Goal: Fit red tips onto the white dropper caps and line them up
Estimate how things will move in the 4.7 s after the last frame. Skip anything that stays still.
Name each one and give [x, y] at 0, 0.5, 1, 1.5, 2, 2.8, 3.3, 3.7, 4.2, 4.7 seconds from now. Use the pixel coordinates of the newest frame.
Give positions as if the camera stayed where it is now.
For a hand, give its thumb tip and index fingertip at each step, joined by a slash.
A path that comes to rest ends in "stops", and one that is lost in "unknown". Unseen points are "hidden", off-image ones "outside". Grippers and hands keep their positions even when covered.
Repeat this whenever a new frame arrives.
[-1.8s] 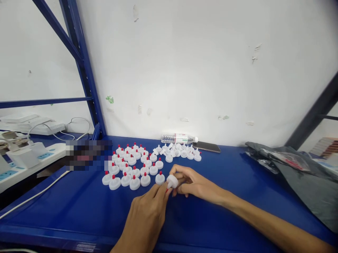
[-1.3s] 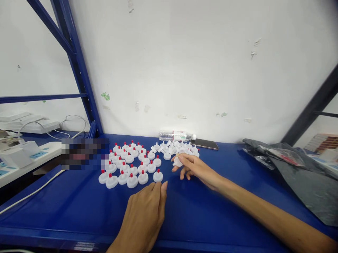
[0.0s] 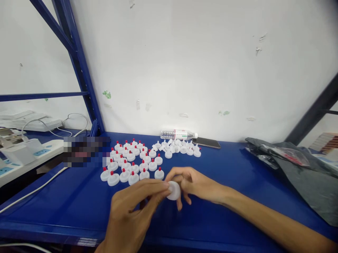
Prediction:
white dropper cap: [173, 190] [123, 191] [123, 187] stops
white dropper cap: hidden hidden [164, 144] [175, 187] [171, 200] [150, 193] [143, 188] stops
white dropper cap: hidden hidden hidden hidden hidden hidden [194, 162] [191, 167] [178, 195] [174, 195]
small red tip: [170, 188] [141, 184] [121, 180] stops
small red tip: hidden hidden hidden hidden [157, 198] [145, 188] [143, 184] [141, 181] stops
left hand: [165, 189]/[170, 191] [123, 184]/[126, 183] [121, 179]/[117, 169] [145, 189]/[145, 186] [155, 200]/[159, 195] [148, 188]/[151, 180] [143, 183]/[144, 180] [144, 185]/[142, 172] [180, 198]/[179, 185] [176, 199]/[179, 182]
right hand: [178, 181]/[166, 187] [159, 148]/[150, 146] [161, 148]/[157, 136] [177, 201]/[167, 172] [175, 213]/[165, 175] [187, 157]/[184, 156] [193, 158]/[192, 160] [196, 150]/[195, 153] [186, 192]/[182, 187] [201, 149]/[197, 149]

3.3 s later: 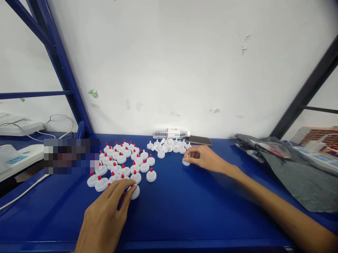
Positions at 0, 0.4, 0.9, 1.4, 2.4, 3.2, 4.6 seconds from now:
white dropper cap: [186, 160] [183, 165] [170, 195] [167, 195] [167, 198] [166, 197] [125, 167]
small red tip: hidden hidden hidden hidden [167, 192] hidden [124, 161]
left hand: [133, 186]/[135, 182] [134, 188]/[132, 175] [172, 198]/[171, 185] [168, 199]/[171, 182] [171, 203]/[172, 192] [171, 202]/[168, 186] [164, 200]/[171, 203]
right hand: [185, 156]/[185, 159] [188, 148]/[188, 151] [176, 192]/[174, 187] [193, 147]/[190, 147] [169, 192]/[170, 191] [166, 197]/[164, 197] [143, 149]/[142, 150]

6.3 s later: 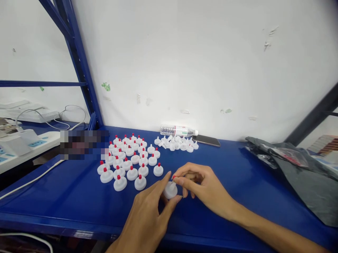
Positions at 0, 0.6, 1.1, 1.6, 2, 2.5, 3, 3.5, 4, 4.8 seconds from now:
white dropper cap: [170, 190] [171, 190] [172, 192] [167, 160] [161, 161] stops
white dropper cap: [151, 150] [151, 150] [151, 150] [151, 150] [151, 150] [150, 150] [173, 189] [173, 191] [172, 191] [151, 145]
small red tip: [174, 178] [175, 181] [171, 164] [168, 153] [162, 155] stops
small red tip: [176, 175] [176, 175] [176, 175] [176, 175] [176, 175] [176, 175] [176, 175] [176, 174] [176, 183] [150, 140]
left hand: [176, 195]/[173, 176] [177, 195]/[179, 173] [180, 196]/[179, 174] [172, 191]/[166, 165] [171, 193]/[168, 167] [170, 192]/[170, 170] [178, 194]/[178, 178] [176, 196]/[176, 182] [176, 196]/[176, 186] [172, 193]/[175, 182]
right hand: [175, 179]/[172, 179] [173, 180]/[172, 181] [172, 184]/[171, 185] [166, 156]/[167, 157] [166, 155]/[167, 154] [150, 145]/[152, 146] [176, 183]/[175, 187] [174, 175]/[176, 176] [174, 189]/[175, 185] [149, 143]/[151, 141]

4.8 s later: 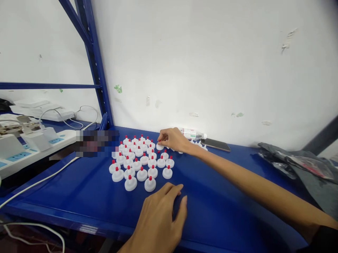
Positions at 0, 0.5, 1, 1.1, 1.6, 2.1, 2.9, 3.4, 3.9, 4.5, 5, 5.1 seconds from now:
white dropper cap: hidden hidden hidden hidden hidden hidden hidden hidden hidden [184, 168] [190, 189] [191, 190]
small red tip: hidden hidden hidden hidden hidden hidden hidden hidden hidden [174, 177] [184, 185] [184, 186]
left hand: [183, 197]/[186, 185] [185, 199]/[189, 193] [185, 199]/[190, 195] [185, 201]/[191, 199] [145, 154]/[146, 150] [142, 149]/[141, 153] [147, 157]/[141, 158] [161, 151]/[161, 148] [179, 181]/[185, 178] [174, 180]/[178, 179] [185, 186]/[188, 184] [185, 188]/[190, 186]
right hand: [159, 144]/[160, 143] [159, 144]/[158, 139] [161, 153]/[160, 154] [161, 152]/[160, 153] [192, 156]/[191, 158] [202, 163]/[201, 165] [202, 163]/[201, 166] [189, 161]/[190, 164] [188, 162]/[181, 166] [184, 174]/[182, 164] [192, 194]/[185, 182] [192, 197]/[185, 186]

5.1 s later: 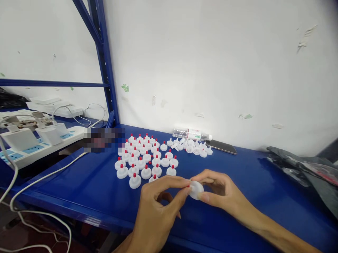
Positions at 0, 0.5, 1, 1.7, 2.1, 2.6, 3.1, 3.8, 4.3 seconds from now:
white dropper cap: [196, 190] [110, 185] [115, 185] stops
white dropper cap: hidden hidden [175, 145] [149, 163] [129, 153] [127, 153] [163, 196] [185, 203] [184, 201]
small red tip: [190, 186] [107, 178] [113, 179] hidden hidden hidden [115, 178] stops
small red tip: hidden hidden hidden hidden hidden hidden [182, 166] [186, 189] [187, 189]
left hand: [190, 188]/[195, 186] [105, 178]/[109, 183] [119, 179]/[119, 184] [145, 170]/[149, 157] [129, 162]/[128, 143] [130, 163]/[128, 145] [161, 205]/[166, 194] [183, 208]/[186, 207] [182, 208]/[182, 209]
right hand: [197, 197]/[189, 186] [185, 156]/[181, 154] [174, 148]/[174, 145] [150, 157]/[151, 167] [154, 154]/[152, 156] [153, 159]/[148, 157] [181, 167]/[182, 168] [185, 191]/[187, 192] [186, 193]/[186, 192]

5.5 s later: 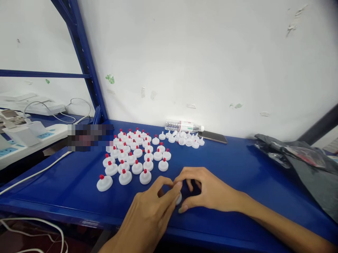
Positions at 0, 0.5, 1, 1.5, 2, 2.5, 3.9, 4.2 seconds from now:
white dropper cap: [178, 198] [163, 195] [149, 184] [147, 184] stops
white dropper cap: [162, 136] [162, 136] [162, 136] [151, 136] [116, 164] [113, 168] [174, 201] [175, 193]
small red tip: hidden hidden hidden hidden hidden hidden [178, 197] [175, 186]
left hand: [172, 195]/[183, 186] [158, 189]/[170, 185] [143, 177]/[148, 176] [144, 177]/[148, 166] [123, 167]/[120, 158] [120, 170]/[116, 162] [174, 209]/[178, 182] [176, 205]/[171, 174]
right hand: [179, 216]/[175, 192] [181, 165]/[179, 167] [160, 132]/[163, 130] [155, 129]/[155, 133] [138, 134]/[142, 137] [146, 150]/[141, 147] [177, 199]/[173, 201] [178, 189]/[171, 190]

